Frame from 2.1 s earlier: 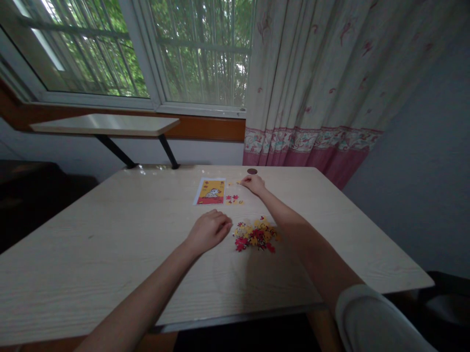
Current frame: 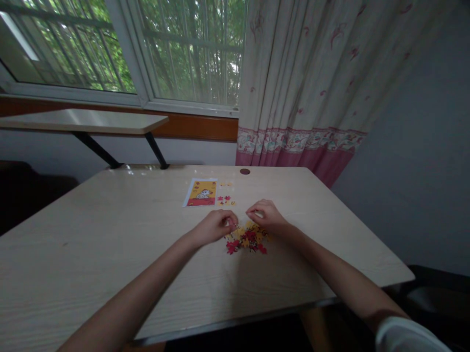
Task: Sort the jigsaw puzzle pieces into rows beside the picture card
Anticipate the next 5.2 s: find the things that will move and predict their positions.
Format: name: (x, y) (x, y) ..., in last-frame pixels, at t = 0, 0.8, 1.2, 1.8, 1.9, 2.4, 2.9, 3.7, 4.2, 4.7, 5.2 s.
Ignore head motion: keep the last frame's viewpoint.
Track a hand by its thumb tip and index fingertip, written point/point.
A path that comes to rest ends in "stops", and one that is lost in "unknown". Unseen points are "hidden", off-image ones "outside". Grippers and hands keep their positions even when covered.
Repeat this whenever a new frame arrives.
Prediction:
yellow puzzle piece with red patch: hidden (238, 215) (260, 200) (245, 203) (243, 203) (240, 203) stops
yellow puzzle piece: hidden hidden hidden hidden hidden hidden hidden (239, 224) (237, 217) (239, 219) (250, 201)
left hand: (235, 227)/(236, 226) (236, 218)/(235, 212) (230, 227)/(230, 230) (230, 228)/(230, 231) (229, 228)/(229, 231) (229, 228)/(229, 231) (228, 226)/(231, 227) stops
right hand: (248, 214)/(247, 215) (243, 226)/(241, 218) (263, 206)/(263, 200) (247, 206)/(247, 202) (245, 205)/(245, 202) (242, 204)/(242, 202) (243, 208)/(241, 206) (243, 222)/(244, 221) (243, 219)/(242, 218) (244, 219)/(244, 218) (254, 202)/(254, 201)

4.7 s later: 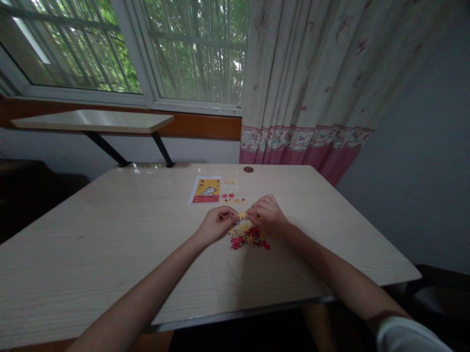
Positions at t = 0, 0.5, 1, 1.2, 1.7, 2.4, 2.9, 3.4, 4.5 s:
yellow puzzle piece: (242, 215) (254, 198) (243, 182) stops
white, black and yellow puzzle piece: hidden hidden hidden hidden hidden (239, 222) (239, 218) (241, 214) (251, 183)
right hand: (247, 216)/(247, 215) (257, 199)/(258, 198) (246, 182)/(246, 182) (246, 182)/(245, 181) (242, 182)/(241, 181) (250, 200)/(248, 201) (245, 219)/(243, 219) (247, 215)/(246, 215) (254, 184)/(253, 184)

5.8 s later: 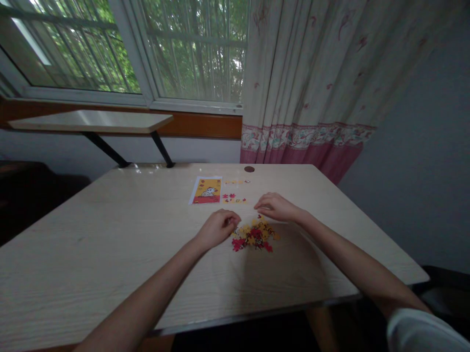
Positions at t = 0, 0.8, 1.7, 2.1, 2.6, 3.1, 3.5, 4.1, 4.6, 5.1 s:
red puzzle piece: (236, 242) (236, 238) (245, 219) (243, 220) (245, 218) (245, 222) (247, 218) (261, 201) (243, 194) (240, 196)
left hand: (235, 222)/(240, 223) (238, 245)/(240, 241) (242, 220)/(245, 221) (242, 222)/(243, 220) (243, 221)/(241, 222) (244, 221)/(242, 224) (243, 217)/(242, 219) (232, 219)/(232, 222) stops
right hand: (258, 211)/(255, 211) (260, 219)/(259, 220) (248, 224)/(246, 222) (249, 225)/(250, 223) (249, 223)/(249, 220) (247, 226)/(246, 221) (251, 220)/(250, 213) (261, 205)/(262, 199) (245, 196)/(246, 194) (242, 194)/(243, 194)

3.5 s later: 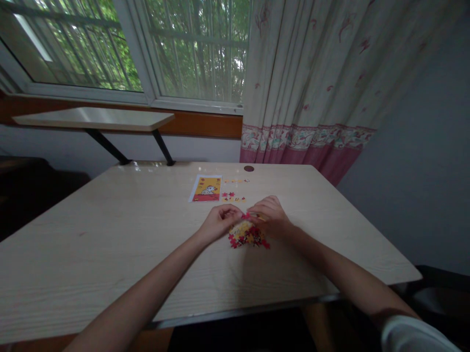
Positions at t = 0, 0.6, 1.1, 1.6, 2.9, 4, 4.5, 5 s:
red puzzle piece: (246, 216) (259, 200) (242, 193) stops
red puzzle piece: hidden hidden hidden hidden (240, 229) hidden (245, 211) (246, 212)
left hand: (242, 215)/(241, 217) (231, 217)/(231, 220) (231, 219)/(231, 221) (231, 219)/(230, 222) (240, 227)/(241, 231) unknown
right hand: (249, 218)/(249, 212) (259, 203)/(261, 198) (244, 195)/(245, 193) (242, 193)/(242, 193) (256, 230)/(255, 229) (248, 220)/(249, 224) (248, 217)/(248, 217) (250, 216)/(251, 214)

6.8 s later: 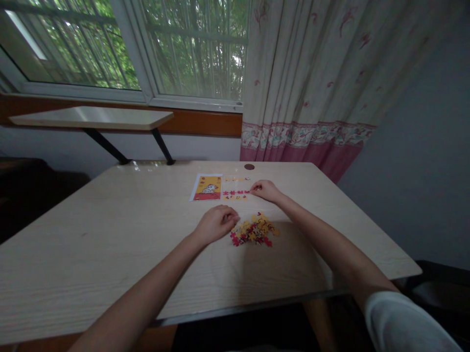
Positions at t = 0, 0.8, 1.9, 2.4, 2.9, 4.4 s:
yellow puzzle piece with dark red spot: (259, 214) (259, 214) (245, 210) (247, 207) (259, 193) (251, 197)
right hand: (251, 192)/(251, 192) (263, 212)/(255, 210) (247, 217)/(245, 210) (249, 211)/(248, 205) (260, 198)/(258, 192) (252, 201)/(250, 200)

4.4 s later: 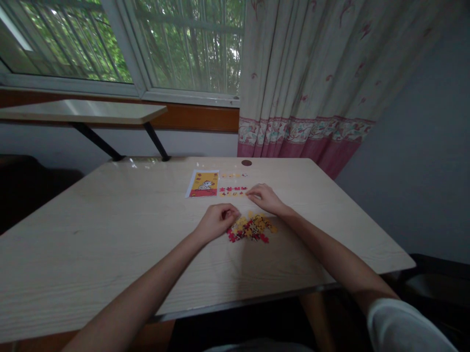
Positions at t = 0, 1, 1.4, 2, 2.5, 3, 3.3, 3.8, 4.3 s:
plain yellow puzzle piece: hidden (239, 206) (238, 206) (242, 205) (253, 188) (256, 193) stops
right hand: (249, 197)/(246, 196) (244, 209)/(240, 206) (242, 208)/(237, 204) (248, 203)/(246, 202) (260, 189)/(257, 188) (261, 192)/(259, 192) (259, 192)/(257, 192) (258, 194)/(257, 194) (259, 221)/(253, 219)

